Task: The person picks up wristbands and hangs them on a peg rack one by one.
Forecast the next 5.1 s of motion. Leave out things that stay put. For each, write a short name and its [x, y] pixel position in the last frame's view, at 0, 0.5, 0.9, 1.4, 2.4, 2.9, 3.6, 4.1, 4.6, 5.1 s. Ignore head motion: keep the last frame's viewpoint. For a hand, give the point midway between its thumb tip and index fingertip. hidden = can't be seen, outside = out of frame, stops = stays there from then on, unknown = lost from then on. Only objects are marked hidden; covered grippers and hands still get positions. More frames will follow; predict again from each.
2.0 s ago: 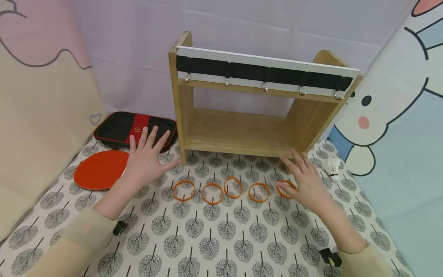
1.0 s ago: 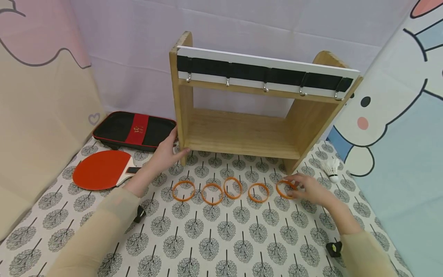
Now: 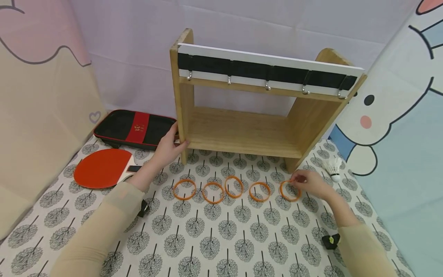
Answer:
orange wristband: [291, 191] [288, 187] [283, 180] [269, 167] [227, 125] [199, 94] [193, 92] [190, 92] stops
right hand: [290, 184] [291, 180] [288, 174] [280, 165] [242, 127] [214, 102] [204, 101] [215, 108] [237, 131] [251, 158]

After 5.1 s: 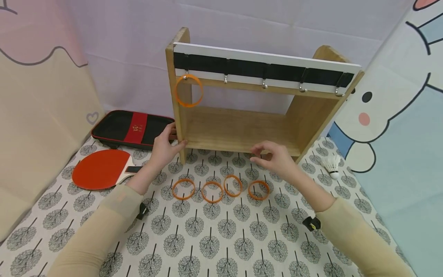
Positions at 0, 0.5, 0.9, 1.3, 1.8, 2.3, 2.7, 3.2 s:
orange wristband: [259, 190] [259, 190] [259, 190] [257, 190] [259, 187] [252, 180] [251, 164] [246, 137]
right hand: [250, 157] [257, 176] [258, 183] [258, 183] [259, 179] [257, 173] [260, 158] [256, 131]

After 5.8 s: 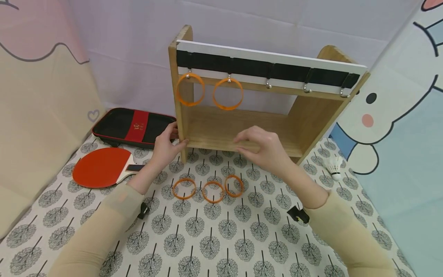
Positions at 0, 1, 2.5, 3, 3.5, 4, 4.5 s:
orange wristband: [234, 185] [234, 185] [236, 182] [241, 170] [248, 155] [255, 124] [265, 98]
right hand: [234, 147] [231, 177] [238, 173] [247, 161] [258, 145] [272, 118] [282, 95]

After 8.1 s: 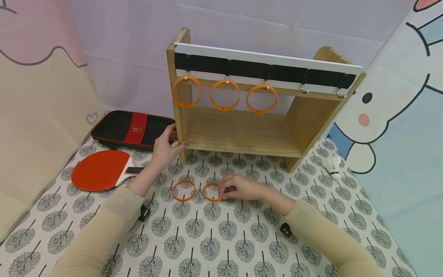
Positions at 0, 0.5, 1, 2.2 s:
orange wristband: [213, 192] [218, 185] [232, 181] [296, 127]
right hand: [221, 198] [225, 190] [235, 180] [310, 118]

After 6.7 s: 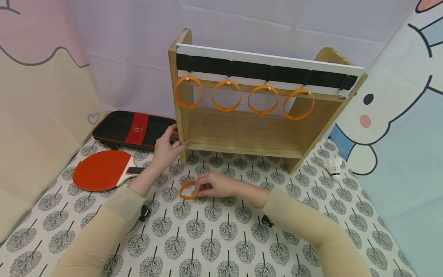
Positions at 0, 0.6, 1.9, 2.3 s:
orange wristband: [190, 190] [202, 188] [273, 154] [308, 136]
right hand: [197, 196] [209, 192] [281, 148] [319, 126]

